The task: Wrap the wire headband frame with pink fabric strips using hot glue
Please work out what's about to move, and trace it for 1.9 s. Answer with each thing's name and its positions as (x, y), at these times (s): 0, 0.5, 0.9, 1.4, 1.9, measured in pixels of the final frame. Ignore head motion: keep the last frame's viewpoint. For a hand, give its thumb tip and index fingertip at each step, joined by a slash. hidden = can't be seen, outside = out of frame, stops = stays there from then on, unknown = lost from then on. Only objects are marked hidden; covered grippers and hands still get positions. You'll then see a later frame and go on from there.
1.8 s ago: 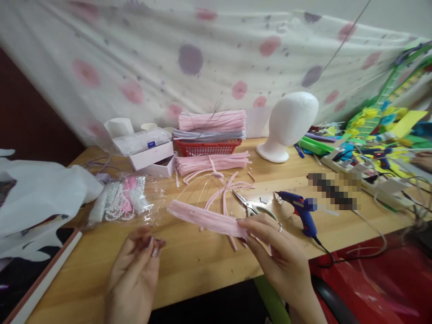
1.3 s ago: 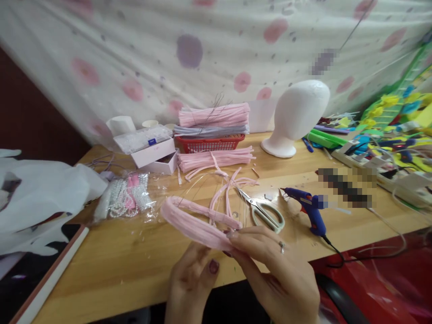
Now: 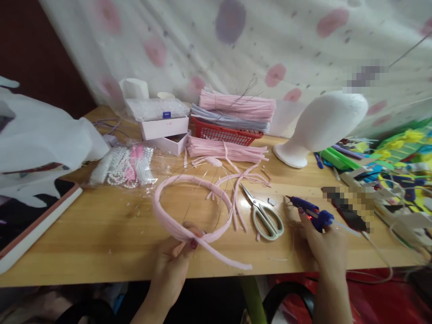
blue hot glue gun: (312, 214) (286, 266) (271, 259) stops
right hand: (299, 212)/(305, 222) (287, 299)/(264, 269) (267, 281)/(264, 277) (262, 276)/(263, 275) (259, 273)/(263, 277)

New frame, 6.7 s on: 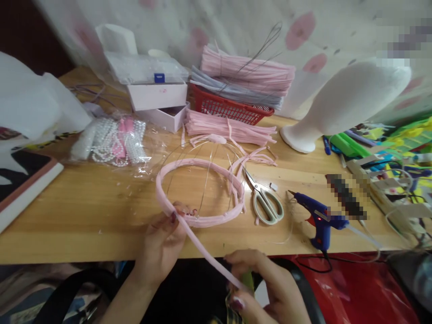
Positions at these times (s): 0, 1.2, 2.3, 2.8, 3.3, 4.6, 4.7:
pink-wrapped wire headband frame: (200, 193) (202, 191) (230, 201) (222, 200) (221, 204) (223, 215) (223, 213)
left hand: (179, 214)/(180, 214) (175, 208)/(178, 206) (197, 205)/(196, 189) (178, 194)/(179, 182) (215, 228)/(220, 204) (215, 245)/(224, 234) (215, 240)/(223, 233)

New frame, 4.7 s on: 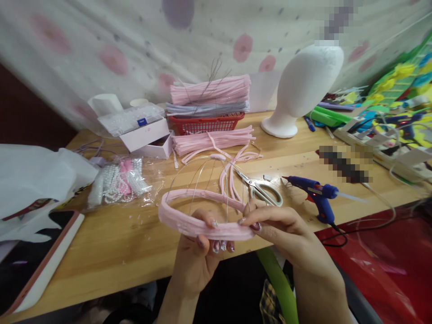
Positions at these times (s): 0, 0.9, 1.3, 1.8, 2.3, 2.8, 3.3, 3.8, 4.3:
pink-wrapped wire headband frame: (207, 213) (210, 209) (223, 204) (228, 209) (225, 198) (213, 205) (216, 200) stops
left hand: (202, 235)/(209, 228) (206, 228)/(211, 214) (189, 216)/(198, 219) (206, 228)/(213, 227) (191, 234)/(193, 291) (231, 233)/(231, 228) (231, 219)/(230, 216) (229, 219)/(228, 216) (229, 214)/(229, 213)
right hand: (252, 226)/(243, 224) (252, 221)/(246, 222) (274, 212)/(269, 212) (281, 212)/(279, 212) (269, 207)/(267, 203) (245, 222)/(242, 219) (244, 227)/(244, 225) (250, 227)/(245, 223) (249, 224)/(246, 224)

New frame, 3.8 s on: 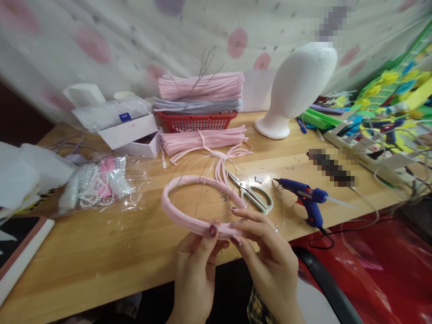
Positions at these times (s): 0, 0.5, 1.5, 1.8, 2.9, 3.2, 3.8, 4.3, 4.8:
pink-wrapped wire headband frame: (204, 205) (203, 205) (154, 201) (164, 201) (188, 206) (187, 206) (171, 195) (171, 192) (172, 189)
white-handled scissors: (252, 193) (252, 193) (247, 193) (265, 220) (235, 255) (237, 253) (232, 238) (232, 230) (254, 192)
left hand: (215, 227)/(215, 223) (214, 223)/(215, 221) (177, 213)/(174, 213) (189, 215)/(181, 209) (216, 220)/(215, 225) (213, 222)/(213, 226) (207, 205)/(202, 206) (202, 200)/(200, 196) (202, 203)/(190, 195)
right hand: (237, 235)/(232, 231) (237, 232)/(233, 232) (251, 198)/(253, 202) (263, 226)/(259, 221) (227, 275)/(235, 253) (229, 274)/(238, 260) (210, 241)/(225, 247) (215, 227)/(228, 240) (252, 197)/(257, 201)

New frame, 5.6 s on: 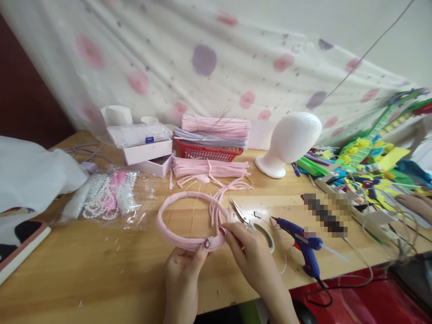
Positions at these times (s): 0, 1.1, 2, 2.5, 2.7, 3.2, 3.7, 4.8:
pink-wrapped wire headband frame: (192, 220) (191, 219) (160, 194) (179, 206) (185, 207) (204, 110) (203, 96) (215, 93)
left hand: (210, 238)/(204, 232) (215, 251)/(205, 247) (179, 218)/(162, 212) (192, 234)/(179, 226) (200, 235)/(184, 228) (215, 131)/(201, 139) (223, 127)/(208, 124) (226, 119)/(216, 123)
right hand: (226, 230)/(219, 230) (232, 227)/(230, 247) (260, 200)/(253, 197) unknown

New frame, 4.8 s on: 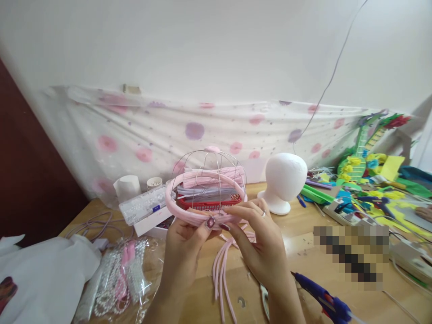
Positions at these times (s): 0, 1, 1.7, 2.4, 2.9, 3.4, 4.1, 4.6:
pink-wrapped wire headband frame: (205, 196) (201, 198) (202, 221) (196, 216) (201, 221) (206, 226) (199, 220) (208, 220)
white-handled scissors: (265, 299) (265, 299) (270, 299) (267, 306) (262, 316) (261, 298) (255, 281) (265, 277)
left hand: (216, 220)/(210, 215) (209, 215)/(205, 210) (213, 223)/(205, 220) (218, 236)/(210, 228) (230, 242)/(229, 239) (239, 246)/(242, 249) (233, 238)/(233, 234) (218, 229)/(212, 221)
right hand: (228, 220)/(222, 214) (225, 222)/(217, 216) (282, 307)/(272, 302) unknown

